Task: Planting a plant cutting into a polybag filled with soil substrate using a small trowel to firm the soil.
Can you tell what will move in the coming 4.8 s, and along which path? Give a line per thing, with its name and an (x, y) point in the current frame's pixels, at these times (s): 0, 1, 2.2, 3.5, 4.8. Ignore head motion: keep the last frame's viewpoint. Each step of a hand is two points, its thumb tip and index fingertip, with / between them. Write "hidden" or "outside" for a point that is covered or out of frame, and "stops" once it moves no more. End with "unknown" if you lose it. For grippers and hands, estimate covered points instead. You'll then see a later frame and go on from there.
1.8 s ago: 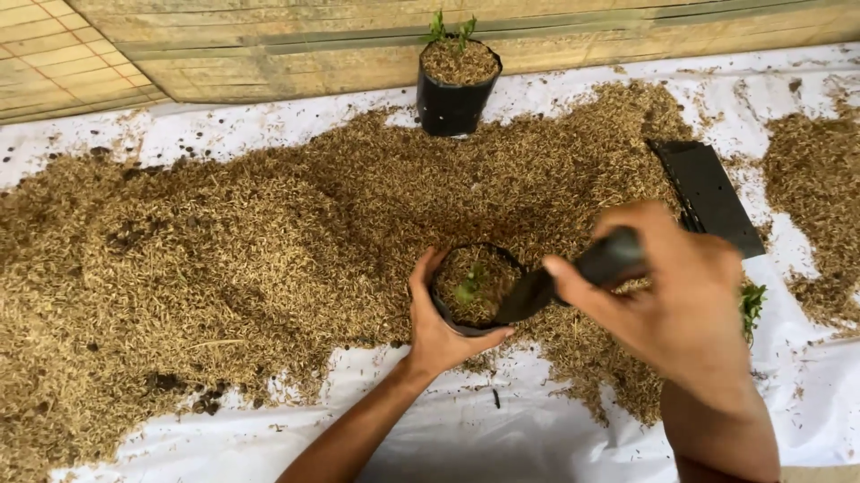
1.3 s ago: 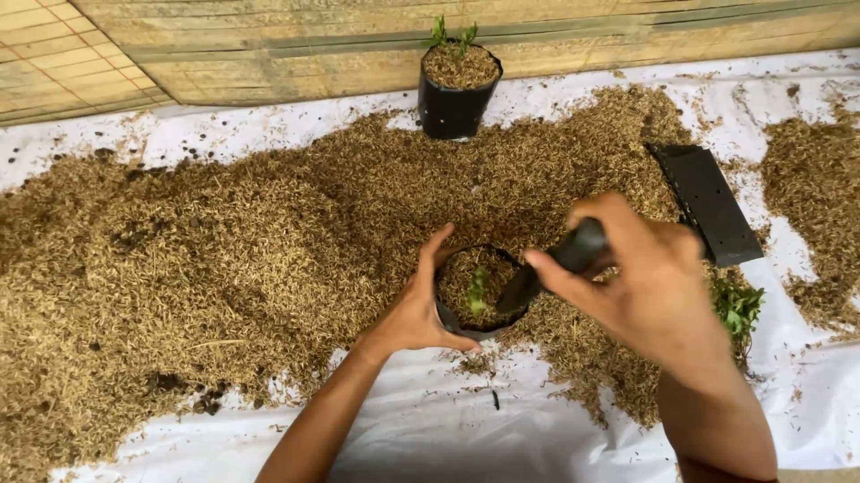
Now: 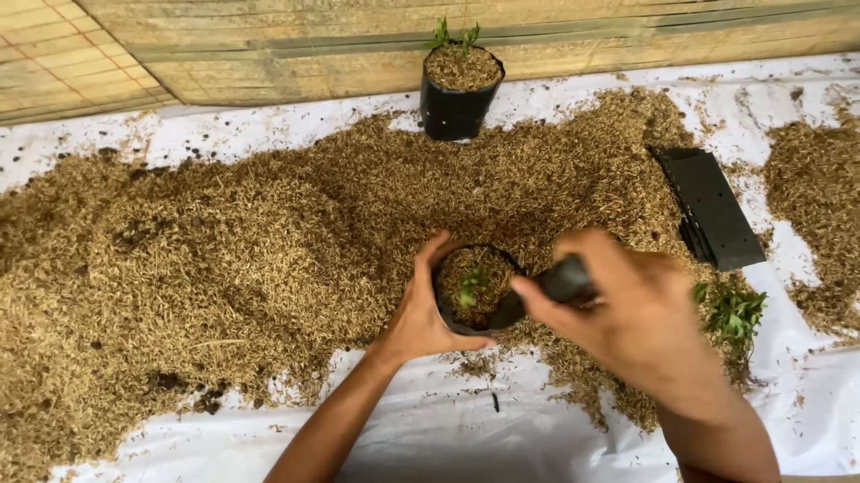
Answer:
small black trowel: (537, 293) (543, 255) (552, 270) (474, 179) (543, 238)
left hand: (497, 345)/(443, 235) (504, 340)/(448, 249) (507, 338)/(450, 247) (490, 355)/(444, 252) (509, 359)/(486, 288)
right hand: (518, 285)/(551, 263) (528, 243)/(563, 225) (533, 255)/(575, 231) (497, 192)/(494, 178) (566, 237)/(557, 218)

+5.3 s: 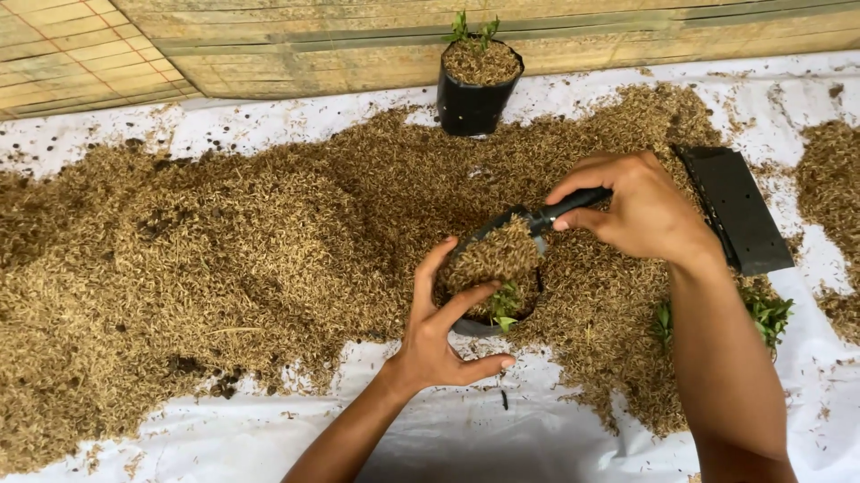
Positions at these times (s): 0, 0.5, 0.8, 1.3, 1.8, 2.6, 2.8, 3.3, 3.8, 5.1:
small black trowel: (527, 225) (535, 213) (556, 247) (616, 152) (555, 213) (491, 241) (495, 235) (513, 221) (511, 224) (582, 240)
left hand: (512, 363)/(496, 288) (511, 358)/(496, 289) (505, 351)/(451, 245) (509, 341)/(465, 240) (485, 354)/(456, 226) (414, 248)/(498, 222) (426, 235)/(507, 225) (432, 218)/(515, 215) (445, 202)/(522, 213) (525, 217)/(550, 235)
right hand: (553, 222)/(540, 205) (579, 200)/(571, 179) (613, 230)/(595, 227) (595, 198)/(579, 201) (506, 230)/(512, 223) (460, 261)/(478, 265) (463, 256)/(478, 259) (472, 243)/(487, 250) (489, 237)/(498, 243) (545, 243)/(553, 249)

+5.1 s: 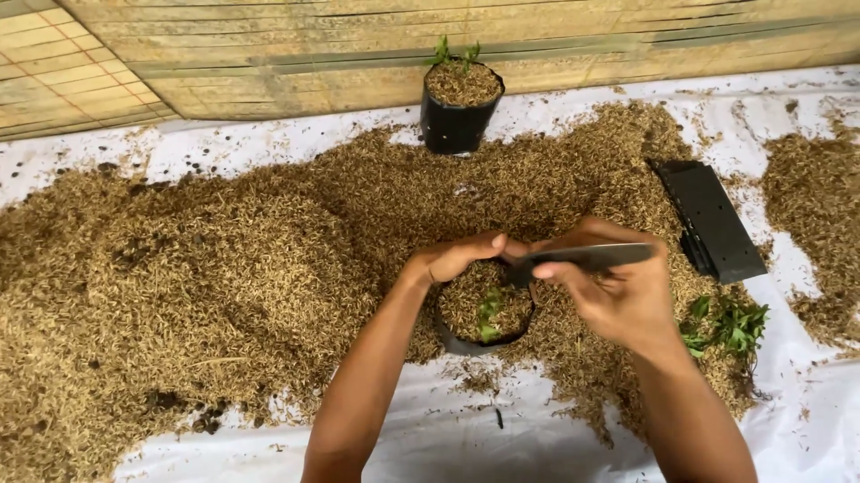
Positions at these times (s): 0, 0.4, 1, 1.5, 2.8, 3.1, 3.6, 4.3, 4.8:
small black trowel: (571, 259) (574, 275) (565, 303) (550, 308) (469, 285) (514, 251) (578, 236) (553, 284) (551, 309)
left hand: (512, 234)/(537, 251) (517, 249)/(555, 269) (487, 384)/(443, 241) (511, 347)/(443, 254) (507, 345)/(453, 257) (506, 343)/(456, 256) (483, 305)/(482, 295) (481, 285)/(485, 282) (486, 286)/(488, 283)
right hand: (535, 263)/(543, 268) (544, 281)/(549, 285) (535, 304)/(537, 304) (521, 308)/(521, 320) (447, 285)/(451, 296) (475, 269)/(482, 271) (527, 255)/(535, 253) (510, 285)/(517, 292) (511, 299)/(511, 313)

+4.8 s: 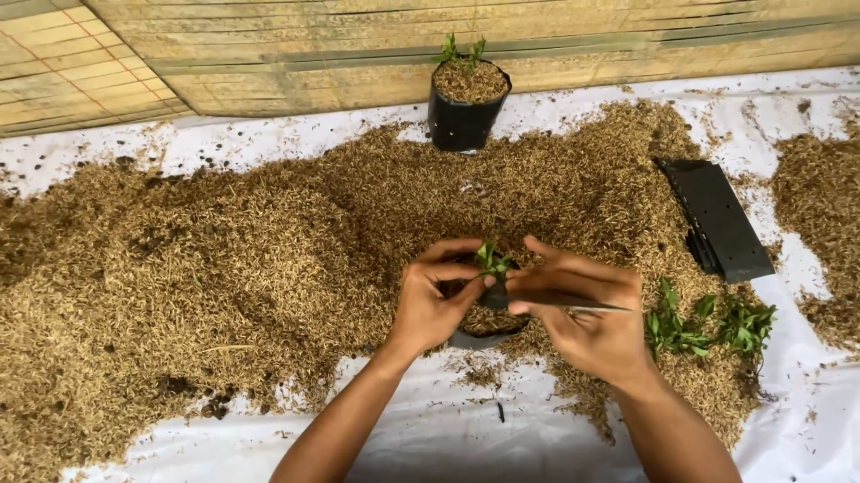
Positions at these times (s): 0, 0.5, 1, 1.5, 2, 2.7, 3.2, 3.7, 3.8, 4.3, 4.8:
small black trowel: (551, 301) (518, 296) (564, 288) (555, 230) (510, 230) (482, 260) (489, 234) (517, 225) (522, 230) (544, 235) (558, 251)
left hand: (488, 279)/(490, 276) (431, 271)/(491, 240) (424, 275)/(492, 252) (423, 308)/(452, 245) (417, 302)/(452, 245) (508, 343)/(448, 246) (504, 341)/(455, 251) (424, 258)/(490, 230) (443, 226)/(515, 228) (461, 209)/(524, 249) (517, 203)/(546, 262)
right hand: (511, 290)/(511, 304) (489, 288)/(488, 293) (535, 281)/(538, 290) (517, 244)/(520, 248) (483, 255)/(481, 245) (460, 281)/(460, 276) (464, 256)/(466, 255) (483, 250)/(488, 249) (493, 249)/(498, 250) (517, 246)/(523, 249) (528, 263)/(534, 271)

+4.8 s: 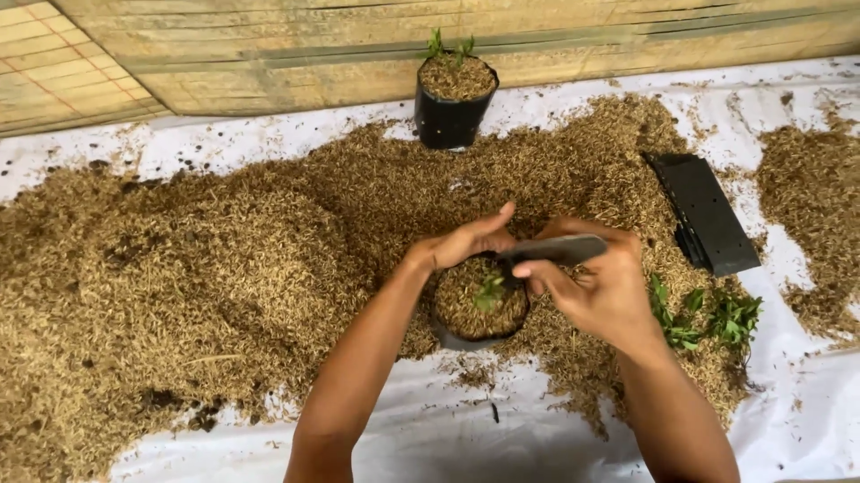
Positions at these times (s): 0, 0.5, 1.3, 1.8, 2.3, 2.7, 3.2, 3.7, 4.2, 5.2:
small black trowel: (548, 252) (581, 275) (546, 304) (507, 318) (477, 310) (470, 268) (480, 234) (534, 228) (502, 248) (609, 187)
left hand: (506, 204)/(537, 261) (549, 226)/(548, 294) (436, 195)/(534, 237) (497, 351)/(446, 243) (495, 346)/(453, 246) (495, 342)/(456, 244) (493, 340)/(462, 255) (496, 343)/(466, 247) (493, 339)/(464, 249) (433, 265)/(454, 243)
right hand: (519, 265)/(525, 273) (534, 276)/(540, 279) (511, 306)/(514, 318) (484, 317)/(487, 331) (458, 310)/(461, 319) (442, 283)/(449, 292) (455, 257)/(456, 252) (502, 251)/(502, 246) (469, 275)/(469, 274) (594, 207)/(561, 203)

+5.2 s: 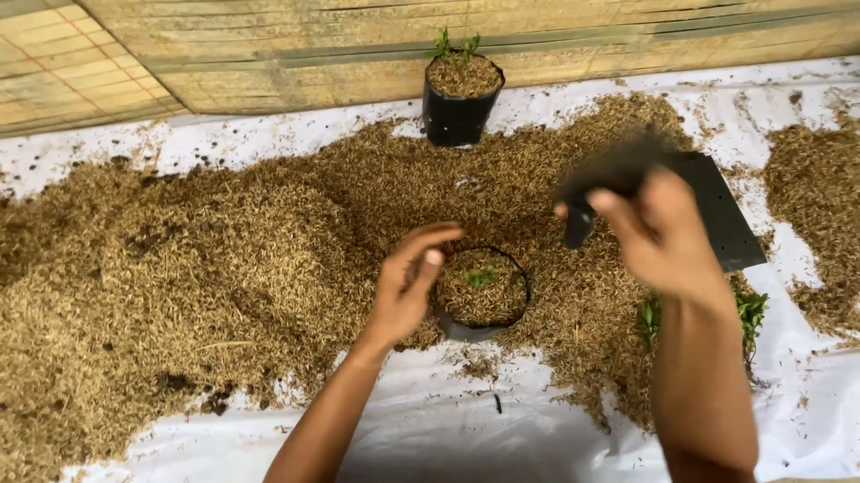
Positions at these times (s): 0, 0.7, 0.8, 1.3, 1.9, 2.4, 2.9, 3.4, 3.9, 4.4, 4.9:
small black trowel: (607, 177) (463, 214) (466, 217) (525, 222) (568, 169) (520, 216) (492, 250) (482, 224) (533, 213) (563, 251) (506, 215)
left hand: (439, 254)/(459, 235) (421, 267)/(409, 260) (424, 260)/(418, 251) (428, 243)/(437, 258) (435, 299)/(464, 297) (411, 289)/(452, 248) (416, 288)/(462, 244) (410, 253)/(478, 224) (430, 244)/(488, 229) (419, 242)/(508, 242) (425, 244)/(486, 227)
right hand: (593, 195)/(562, 194) (475, 216)/(470, 208) (479, 217)/(471, 209) (558, 220)/(537, 203) (564, 205)/(557, 196) (504, 228)/(491, 222) (476, 263)/(463, 255) (470, 239)/(454, 230) (516, 231)/(507, 223) (539, 262)/(531, 255) (486, 224)/(476, 217)

